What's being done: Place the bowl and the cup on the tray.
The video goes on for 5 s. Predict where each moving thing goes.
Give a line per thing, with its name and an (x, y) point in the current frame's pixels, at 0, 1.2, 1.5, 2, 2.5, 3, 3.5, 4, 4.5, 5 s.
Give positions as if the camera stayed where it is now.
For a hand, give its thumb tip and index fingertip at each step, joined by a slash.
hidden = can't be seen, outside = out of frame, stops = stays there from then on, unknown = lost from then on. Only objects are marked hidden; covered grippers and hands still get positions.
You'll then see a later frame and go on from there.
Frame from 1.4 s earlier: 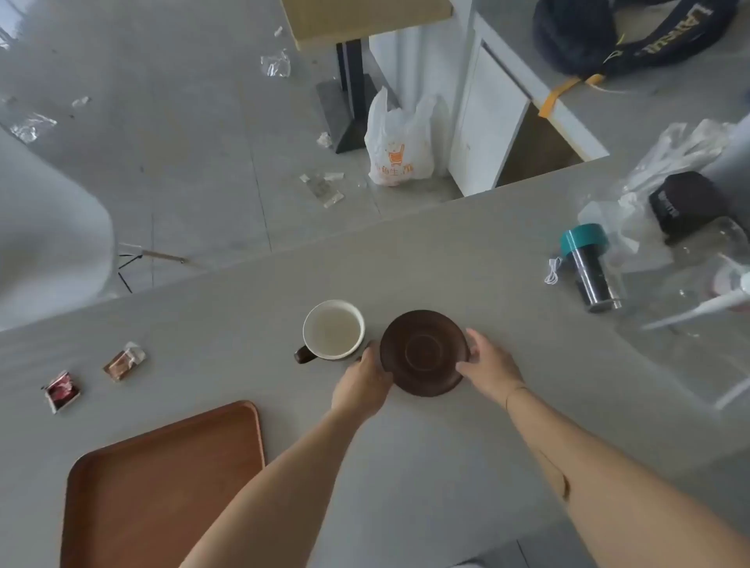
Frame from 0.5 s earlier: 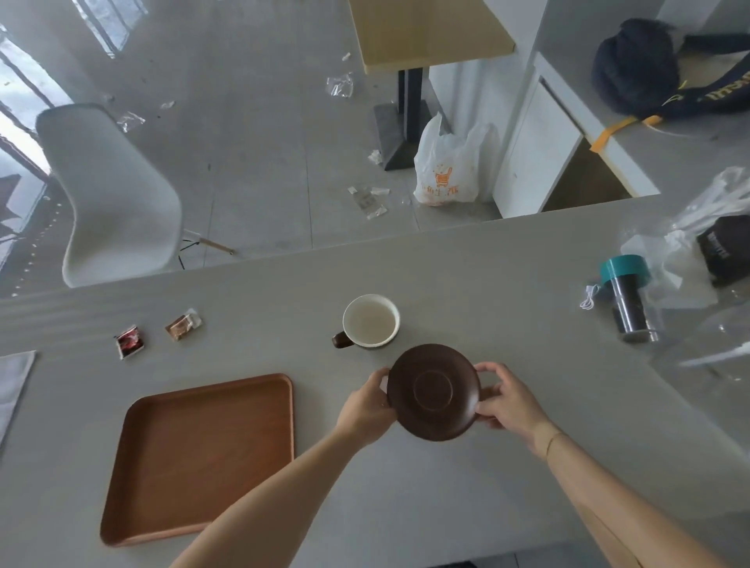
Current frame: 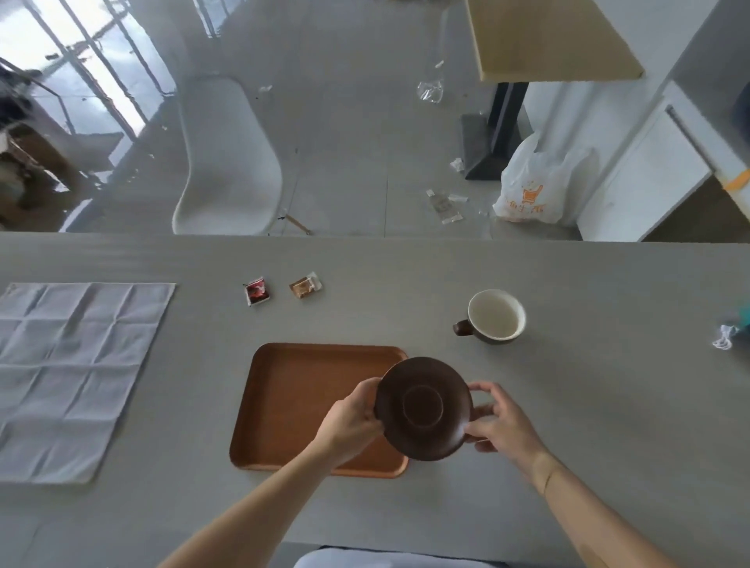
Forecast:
dark brown saucer: (423, 409) (363, 403) (364, 403) (365, 402) (361, 439) stops
brown cup with white interior: (496, 317) (496, 317) (496, 317) (496, 317) (496, 317) (496, 315) (493, 319) (408, 341) (368, 390) (367, 397)
left hand: (389, 425)/(390, 383) (329, 420)/(339, 380) (329, 418)/(340, 379) (329, 406)/(336, 379) (426, 346)/(423, 341) (466, 326)/(463, 333) (456, 322)/(454, 330) (369, 346)/(367, 357) (331, 395)/(328, 406) (330, 403)/(325, 414)
right hand: (468, 429)/(465, 393) (403, 420)/(404, 388) (402, 421)/(406, 390) (410, 412)/(414, 390) (452, 426)/(476, 398) (449, 418)/(477, 388) stops

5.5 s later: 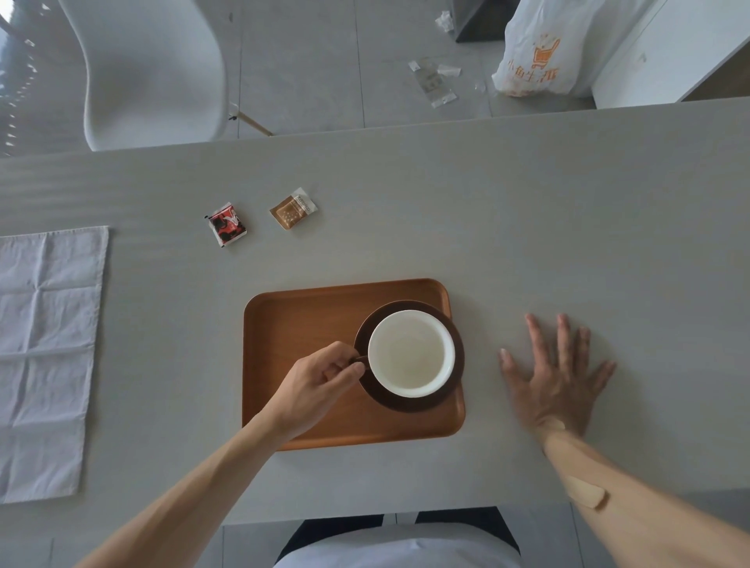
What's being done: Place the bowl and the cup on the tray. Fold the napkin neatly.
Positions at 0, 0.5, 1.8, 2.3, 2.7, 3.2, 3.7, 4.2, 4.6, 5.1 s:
white cloth napkin: (45, 361) (45, 361) (45, 361) (45, 361) (45, 361) (45, 361) (45, 361) (45, 361) (45, 361) (15, 392)
left hand: (360, 364)/(359, 370) (359, 364)/(360, 367) (298, 486)/(286, 461) outside outside outside outside outside outside outside
right hand: (506, 354)/(534, 320) (506, 355)/(534, 320) (428, 482)/(426, 444) outside outside outside outside outside/(21, 458) (36, 566)/(28, 514) outside

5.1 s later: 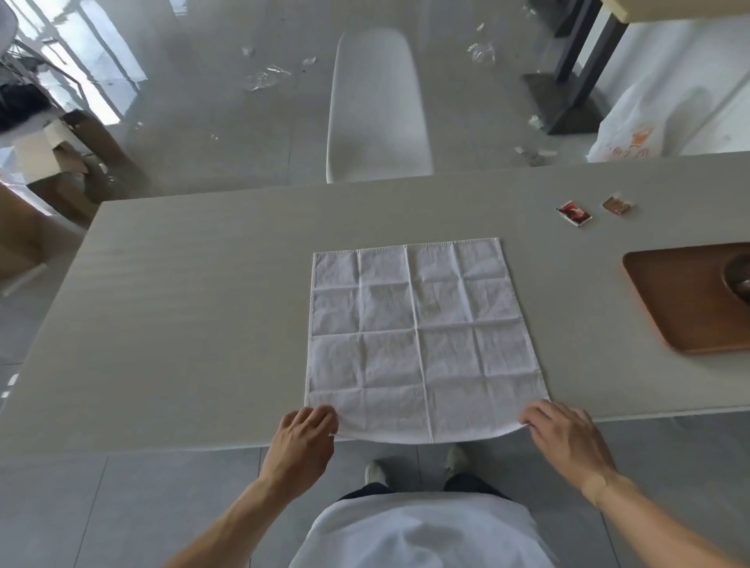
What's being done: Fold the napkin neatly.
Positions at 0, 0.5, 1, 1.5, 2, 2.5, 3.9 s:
white cloth napkin: (418, 335) (418, 330) (418, 309) (415, 297) (413, 290) stops
left hand: (326, 448)/(330, 440) (325, 403)/(325, 401) (316, 331)/(316, 326) (314, 277)/(312, 278) (314, 258)/(313, 258) (314, 255)/(309, 257) (352, 298)/(342, 276)
right hand: (542, 450)/(530, 437) (534, 401)/(531, 402) (526, 324)/(528, 320) (503, 256)/(504, 254) (489, 236)/(491, 234) (487, 240)/(493, 240) (470, 285)/(480, 266)

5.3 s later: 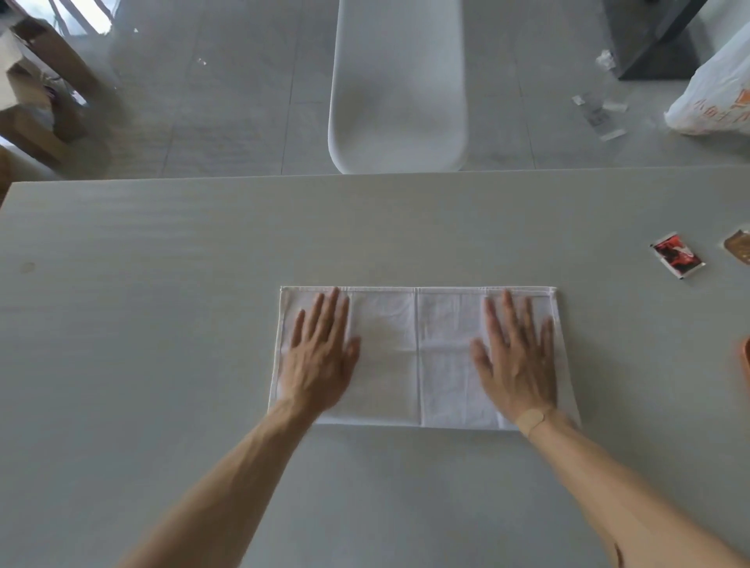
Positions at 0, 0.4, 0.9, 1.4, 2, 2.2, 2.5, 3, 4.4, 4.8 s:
white cloth napkin: (420, 356) (420, 356) (420, 356) (418, 358) (469, 366) (522, 370) (535, 362) (496, 349) (488, 358) (488, 358)
left hand: (358, 343)/(348, 304) (337, 389)/(331, 348) (297, 359)/(273, 336) (303, 366)/(288, 357) (356, 341)/(349, 341) (444, 335)/(432, 331) (534, 335)/(514, 334) (566, 364)/(553, 358) (467, 354)/(448, 313) (476, 329)/(468, 294)
right hand: (470, 346)/(484, 308) (481, 391)/(504, 348) (571, 382)/(582, 353) (610, 397)/(629, 365) (612, 398)/(625, 361) (610, 397)/(625, 361) (607, 396)/(623, 361) (604, 394)/(623, 361) (508, 352)/(522, 315) (508, 330)/(512, 298)

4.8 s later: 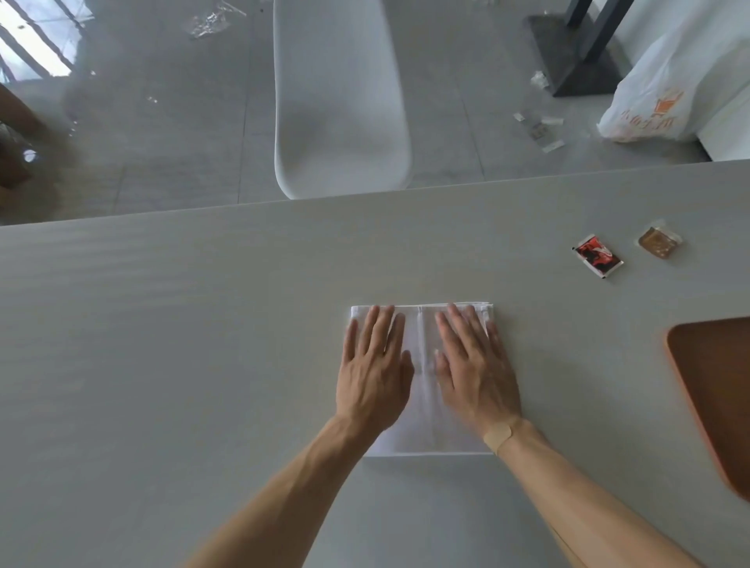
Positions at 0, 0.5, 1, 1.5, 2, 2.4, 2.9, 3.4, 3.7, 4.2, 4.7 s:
white cloth napkin: (424, 378) (424, 378) (424, 378) (424, 378) (424, 378) (424, 377) (425, 379) (427, 395) (428, 415) stops
left hand: (408, 349)/(400, 313) (387, 327)/(369, 287) (417, 394)/(406, 353) (380, 403)/(365, 356) (371, 325)/(373, 300) (372, 315)/(372, 284) (364, 308)/(367, 303) (358, 333)/(365, 329) (352, 377)/(360, 370) (351, 447)/(357, 439) (368, 465)/(365, 448)
right hand: (440, 347)/(444, 313) (451, 333)/(467, 292) (434, 403)/(431, 362) (457, 401)/(464, 355) (464, 335)/(469, 291) (461, 329)/(467, 295) (477, 313)/(466, 305) (495, 336)/(482, 333) (507, 385)/(489, 372) (502, 453)/(499, 445) (493, 477)/(493, 460)

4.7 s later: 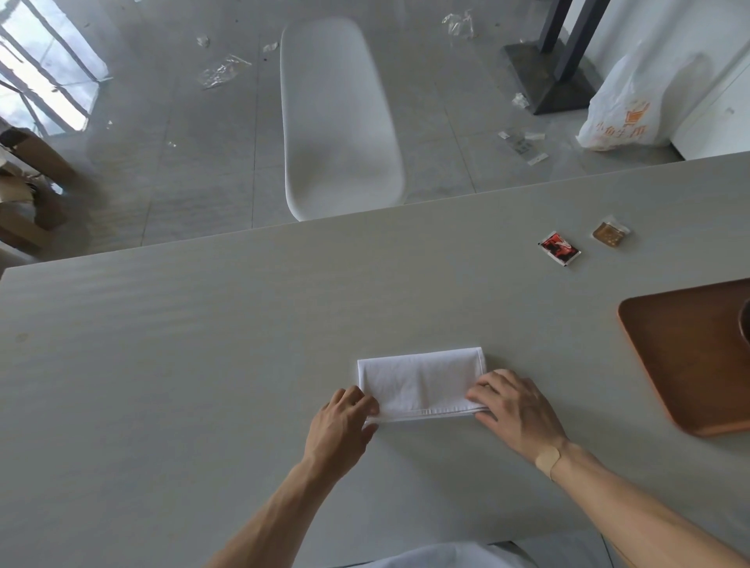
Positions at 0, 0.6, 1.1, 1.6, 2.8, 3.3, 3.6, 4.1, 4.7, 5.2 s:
white cloth napkin: (423, 384) (423, 386) (423, 386) (423, 386) (423, 386) (376, 408) (378, 406) (412, 399) (414, 396) (408, 400)
left hand: (379, 422)/(377, 410) (402, 376)/(403, 363) (411, 389)/(400, 355) (417, 387)/(410, 356) (330, 413)/(314, 372) (323, 409)/(308, 384) (318, 410)/(319, 397) (382, 397)/(373, 376) (430, 396)/(421, 377) (440, 392)/(424, 377)
right hand: (480, 426)/(478, 411) (441, 378)/(436, 358) (437, 382)/(440, 347) (434, 378)/(429, 352) (444, 395)/(447, 362) (486, 399)/(489, 363) stops

